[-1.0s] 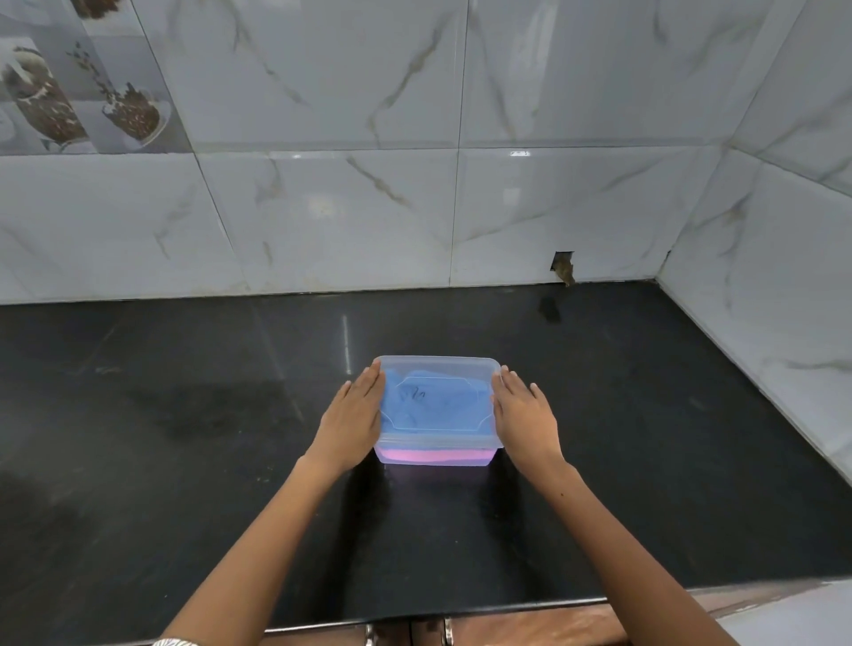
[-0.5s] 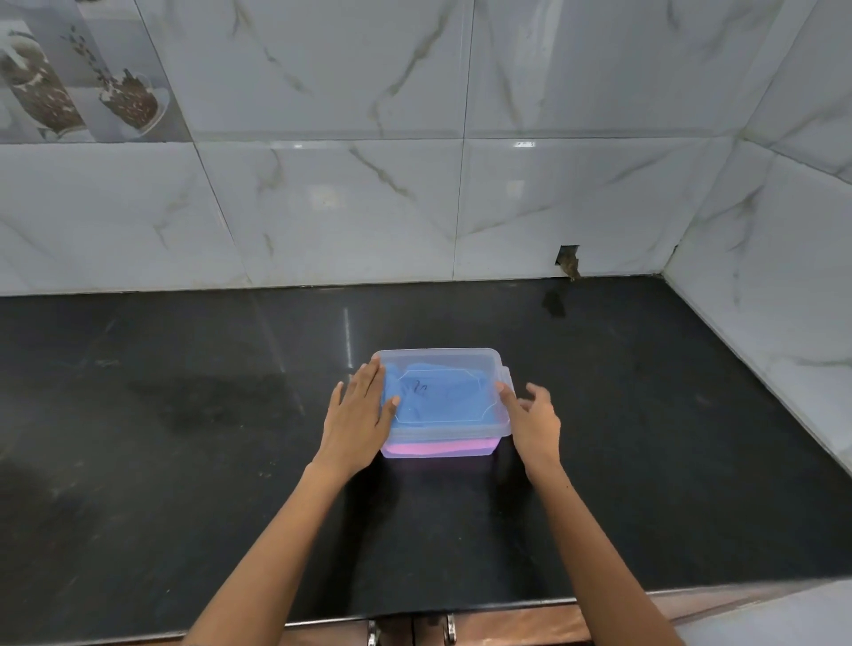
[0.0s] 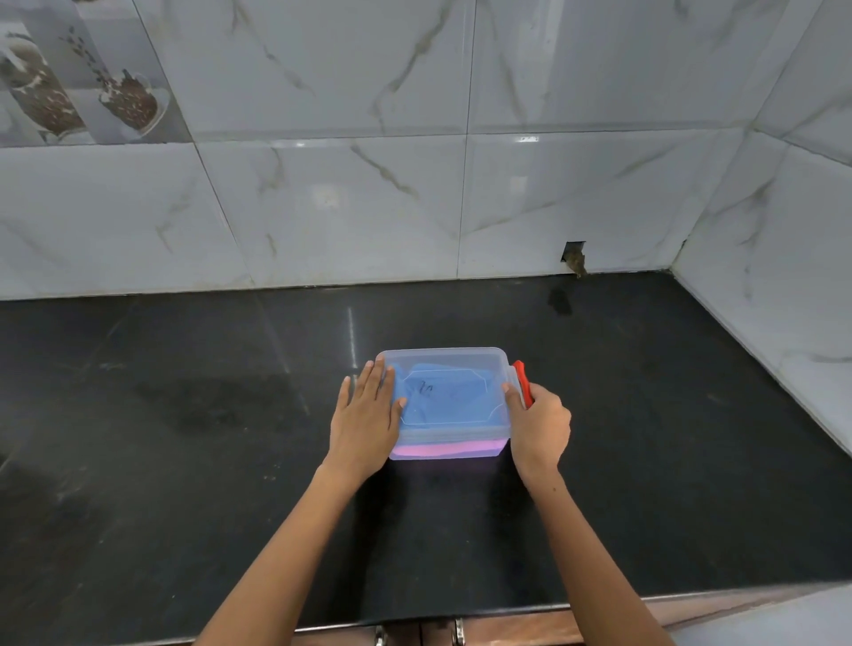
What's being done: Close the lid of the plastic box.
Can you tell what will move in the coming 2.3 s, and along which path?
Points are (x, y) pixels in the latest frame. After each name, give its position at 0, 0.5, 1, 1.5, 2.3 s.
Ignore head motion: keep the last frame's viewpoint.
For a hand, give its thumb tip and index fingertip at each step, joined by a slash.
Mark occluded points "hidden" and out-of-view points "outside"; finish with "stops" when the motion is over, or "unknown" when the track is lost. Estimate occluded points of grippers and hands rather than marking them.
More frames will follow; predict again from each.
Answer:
red lid latch: hidden (372, 383) (364, 386) (371, 384) (289, 360)
left hand: (398, 393)/(387, 359) (390, 392)/(358, 367) (387, 392)/(364, 372) (380, 395)/(371, 368) (316, 392)/(303, 356)
right hand: (509, 384)/(512, 399) (508, 393)/(508, 358) (512, 396)/(507, 359) (510, 398)/(506, 357) (384, 376)/(416, 341)

